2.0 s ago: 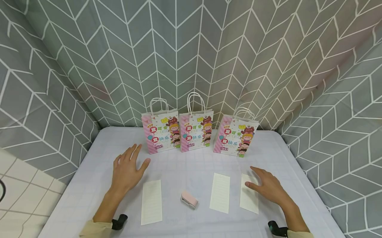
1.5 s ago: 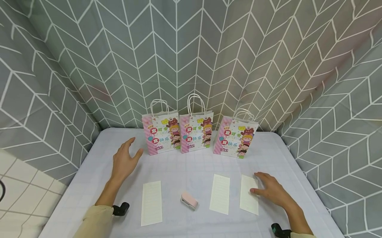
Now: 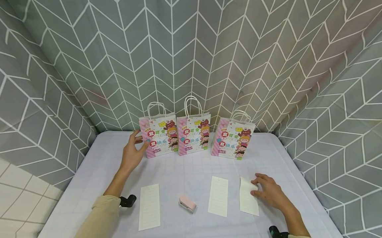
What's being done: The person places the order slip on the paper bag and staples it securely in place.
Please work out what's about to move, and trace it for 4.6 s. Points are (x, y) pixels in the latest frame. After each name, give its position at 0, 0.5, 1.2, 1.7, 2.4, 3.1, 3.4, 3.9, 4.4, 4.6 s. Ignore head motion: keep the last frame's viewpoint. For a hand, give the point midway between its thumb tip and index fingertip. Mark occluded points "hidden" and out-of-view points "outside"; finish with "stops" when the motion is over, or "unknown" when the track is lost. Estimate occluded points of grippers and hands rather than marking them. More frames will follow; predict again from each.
cartoon-printed paper bag with white handles: (159, 136) (159, 138) (159, 145) (160, 148) (166, 153) (174, 152) (177, 154) (183, 155) (191, 157) (192, 157)
white lined order slip: (249, 196) (248, 194) (245, 188) (245, 187) (244, 184) (241, 179) (238, 177) (231, 175) (218, 168) (212, 167)
left hand: (140, 136) (140, 135) (138, 140) (139, 143) (146, 145) (155, 146) (158, 147) (164, 149) (172, 149) (174, 150)
right hand: (251, 191) (250, 188) (249, 181) (248, 180) (248, 173) (246, 170) (242, 168) (236, 166) (223, 165) (217, 165)

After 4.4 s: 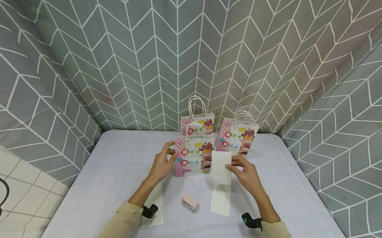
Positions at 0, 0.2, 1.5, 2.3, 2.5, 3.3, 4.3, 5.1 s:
white lined order slip: (221, 168) (215, 166) (201, 157) (198, 157) (199, 157) stops
left hand: (176, 148) (178, 149) (193, 138) (193, 142) stops
right hand: (226, 164) (221, 164) (206, 156) (203, 155) (204, 154) stops

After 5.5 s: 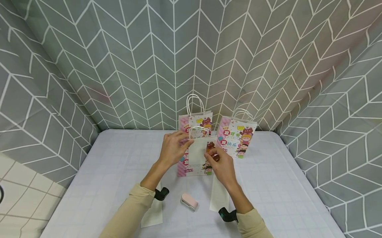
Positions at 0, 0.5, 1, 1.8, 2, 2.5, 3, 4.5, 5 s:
small pink stapler: (189, 202) (189, 202) (189, 202) (188, 205) (187, 205) (189, 206) (193, 196) (209, 168) (214, 159)
right hand: (206, 157) (192, 184) (191, 199) (188, 207) (187, 209) (188, 210) (190, 200) (208, 167) (215, 157)

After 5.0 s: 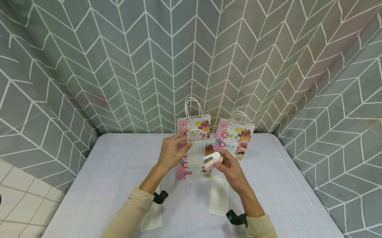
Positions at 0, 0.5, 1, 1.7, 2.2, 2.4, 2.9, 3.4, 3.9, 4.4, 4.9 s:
small pink stapler: (213, 161) (216, 149) (220, 140) (210, 129) (201, 136) (200, 137) (198, 138) stops
right hand: (214, 159) (218, 146) (221, 137) (210, 127) (200, 134) (198, 135) (196, 136) stops

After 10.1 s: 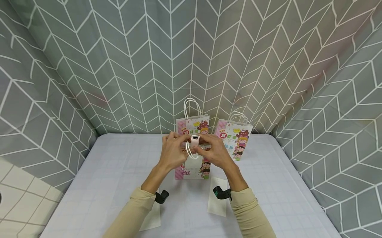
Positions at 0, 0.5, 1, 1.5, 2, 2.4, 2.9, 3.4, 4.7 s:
cartoon-printed paper bag with white handles: (193, 160) (193, 160) (193, 160) (193, 160) (194, 160) (191, 160) (184, 159) (175, 157) (166, 153)
white lined order slip: (193, 155) (194, 156) (195, 156) (194, 156) (195, 156) (193, 155) (184, 155) (175, 152) (167, 148)
small pink stapler: (195, 142) (195, 143) (196, 141) (200, 137) (206, 132) (212, 133) (217, 138) (226, 145) (248, 166)
left hand: (191, 145) (191, 146) (192, 146) (186, 143) (182, 146) (178, 146) (171, 146) (161, 143) (149, 152)
right hand: (193, 144) (192, 143) (195, 141) (200, 137) (205, 133) (212, 132) (217, 138) (227, 144) (248, 166)

